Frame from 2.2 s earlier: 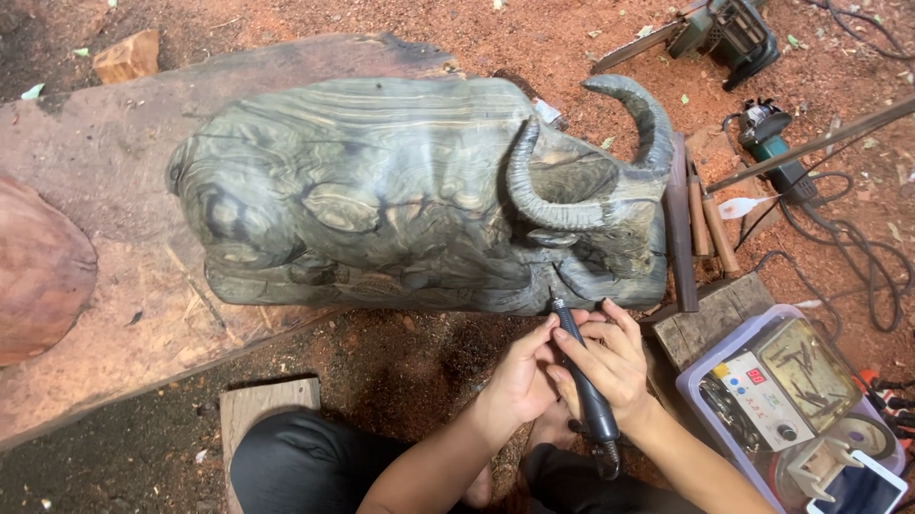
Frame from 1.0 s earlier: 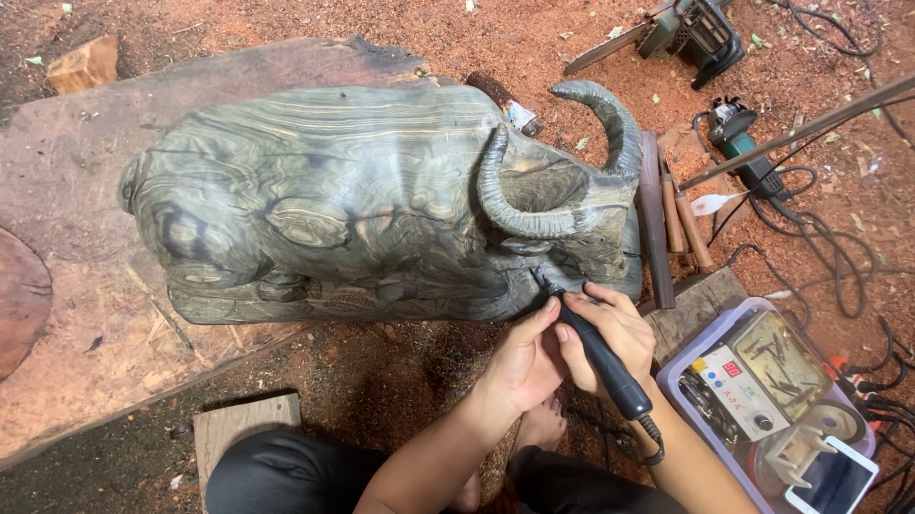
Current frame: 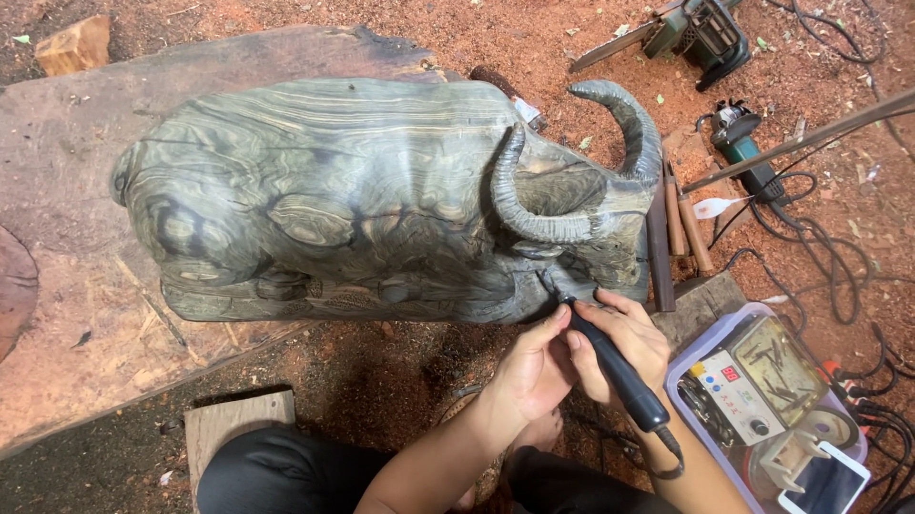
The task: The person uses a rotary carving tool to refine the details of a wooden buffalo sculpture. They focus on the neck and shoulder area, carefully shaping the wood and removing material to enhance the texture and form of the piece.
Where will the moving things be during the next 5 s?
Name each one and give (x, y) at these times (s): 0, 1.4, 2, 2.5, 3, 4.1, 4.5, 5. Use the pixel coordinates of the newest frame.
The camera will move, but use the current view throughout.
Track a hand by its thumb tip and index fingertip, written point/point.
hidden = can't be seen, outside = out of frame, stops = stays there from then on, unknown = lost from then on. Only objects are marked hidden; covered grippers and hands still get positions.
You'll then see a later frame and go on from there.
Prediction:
black rotary carving handpiece: (616, 366) (625, 362) (643, 386) (617, 358) (629, 366) (695, 402) (649, 366) (653, 365)
left hand: (565, 299)/(588, 302) (564, 305)/(593, 301) (582, 326)/(615, 318) (559, 301)/(594, 303) (567, 310)/(597, 308) (618, 355)/(621, 350) (579, 322)/(598, 314) (582, 321)/(600, 317)
right hand: (570, 331)/(575, 310) (573, 320)/(578, 305) (589, 341)/(594, 317) (564, 316)/(571, 300) (574, 320)/(577, 302) (621, 348)/(632, 333) (583, 315)/(588, 304) (586, 316)/(591, 306)

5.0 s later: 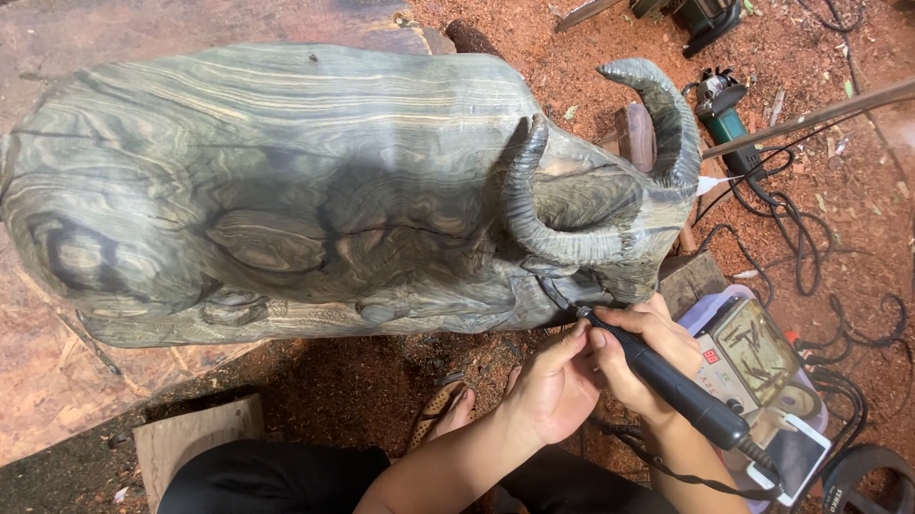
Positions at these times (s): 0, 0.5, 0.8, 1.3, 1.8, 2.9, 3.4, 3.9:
black rotary carving handpiece: (666, 380) (703, 403) (675, 383) (680, 378) (700, 378) (704, 376) (677, 387) (648, 362)
left hand: (585, 326)/(604, 321) (619, 342)/(641, 330) (590, 328)/(615, 319) (593, 329)/(615, 318) (611, 329)/(634, 321) (610, 326)/(631, 324) (598, 331)/(617, 320) (570, 302)/(600, 295)
right hand: (597, 328)/(601, 316) (637, 352)/(638, 334) (605, 333)/(610, 320) (607, 331)/(608, 318) (628, 328)/(629, 314) (630, 326)/(630, 314) (635, 377)/(628, 332) (607, 336)/(601, 308)

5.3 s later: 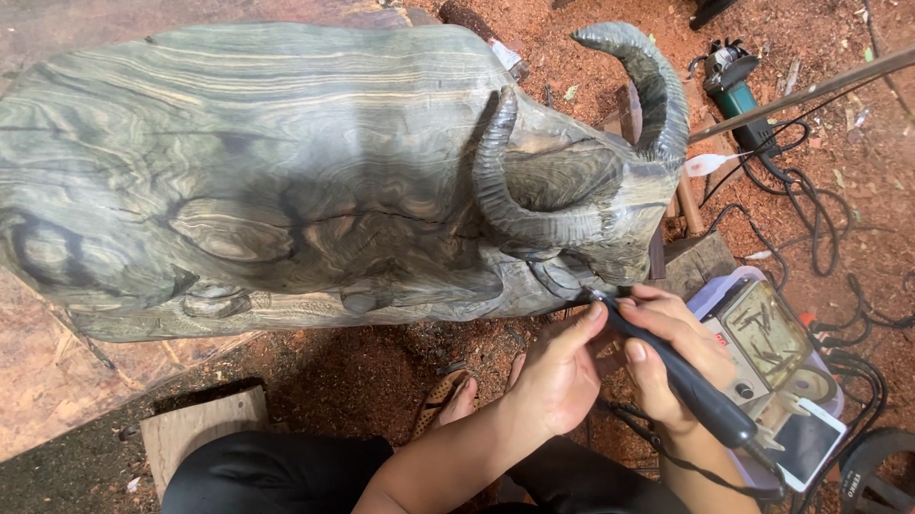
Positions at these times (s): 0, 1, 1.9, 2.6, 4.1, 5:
black rotary carving handpiece: (678, 370) (662, 362) (672, 371) (703, 437) (605, 468) (569, 350)
left hand: (600, 306)/(617, 305) (589, 299)/(601, 297) (598, 305)/(611, 305) (614, 382)/(644, 367) (564, 401)/(616, 389) (554, 284)/(598, 291)
right hand: (633, 346)/(626, 314) (616, 332)/(615, 307) (623, 341)/(624, 312) (663, 414)/(673, 372) (552, 468)/(586, 430) (540, 403)/(546, 395)

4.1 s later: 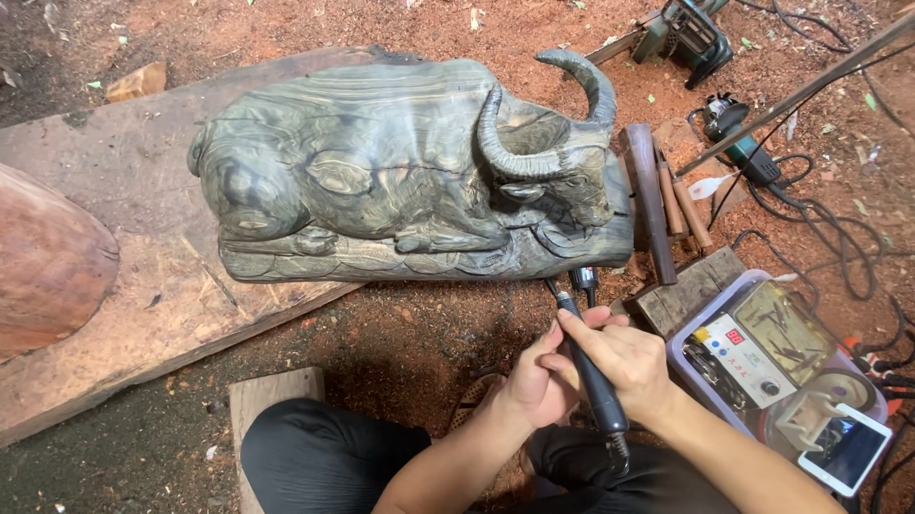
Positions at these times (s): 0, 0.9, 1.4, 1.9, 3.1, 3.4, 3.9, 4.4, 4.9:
black rotary carving handpiece: (592, 364) (562, 282) (564, 259) (559, 258) (574, 330) (606, 327) (573, 321) (630, 328) (626, 305)
left hand: (561, 322)/(604, 316) (551, 239)/(589, 249) (559, 205)/(595, 223) (552, 212)/(586, 225) (549, 292)/(587, 288) (570, 290)/(596, 288) (550, 283)/(572, 284) (606, 283)/(628, 288) (604, 259)/(637, 268)
right hand: (547, 356)/(567, 314) (535, 304)/(542, 305) (535, 271)/(545, 281) (532, 276)/(542, 285) (553, 360)/(556, 367) (597, 356)/(598, 356) (549, 359)/(555, 349) (608, 359)/(616, 351) (610, 323)/(607, 324)

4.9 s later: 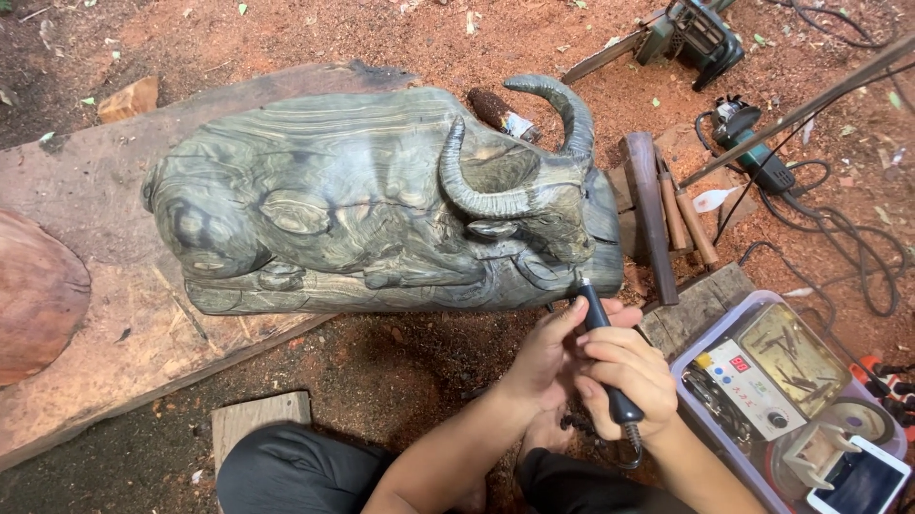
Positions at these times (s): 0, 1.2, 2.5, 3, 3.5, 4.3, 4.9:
black rotary carving handpiece: (606, 353) (597, 310) (555, 308) (548, 312) (577, 326) (609, 301) (610, 303)
left hand: (584, 300)/(622, 308) (555, 280)/(585, 277) (537, 274)/(575, 276) (532, 278)/(574, 278) (547, 294)/(580, 284) (562, 274)/(589, 272) (564, 274)/(590, 272)
right hand: (586, 377)/(584, 375) (578, 317)/(583, 328) (519, 314)/(526, 322) (512, 319)/(520, 325) (546, 339)/(551, 347) (596, 305)/(595, 313) (598, 307)/(596, 315)

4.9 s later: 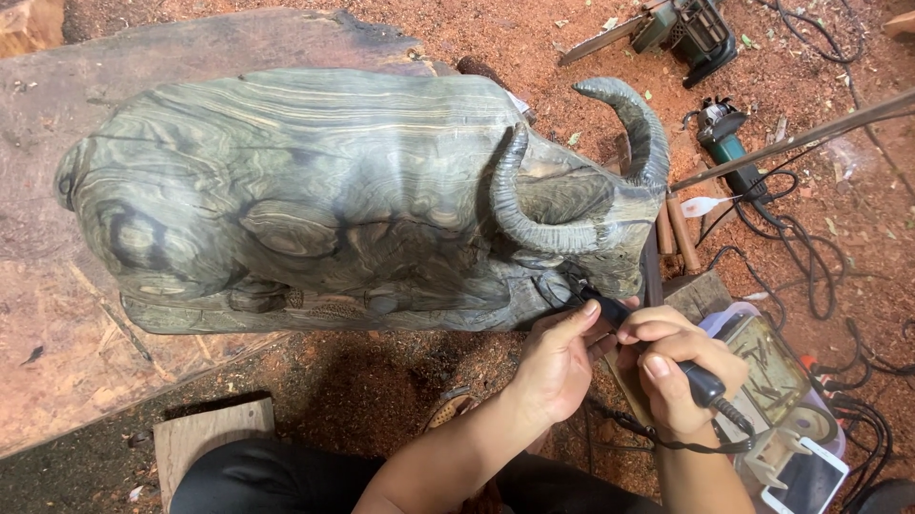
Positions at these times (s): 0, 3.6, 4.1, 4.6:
black rotary carving handpiece: (656, 347) (699, 494) outside (633, 436)
left hand: (598, 305)/(624, 304) (587, 499)/(623, 483) (581, 504)/(616, 492) (609, 474)/(614, 430)
right hand: (652, 358)/(643, 362) outside outside (614, 465)/(612, 456)

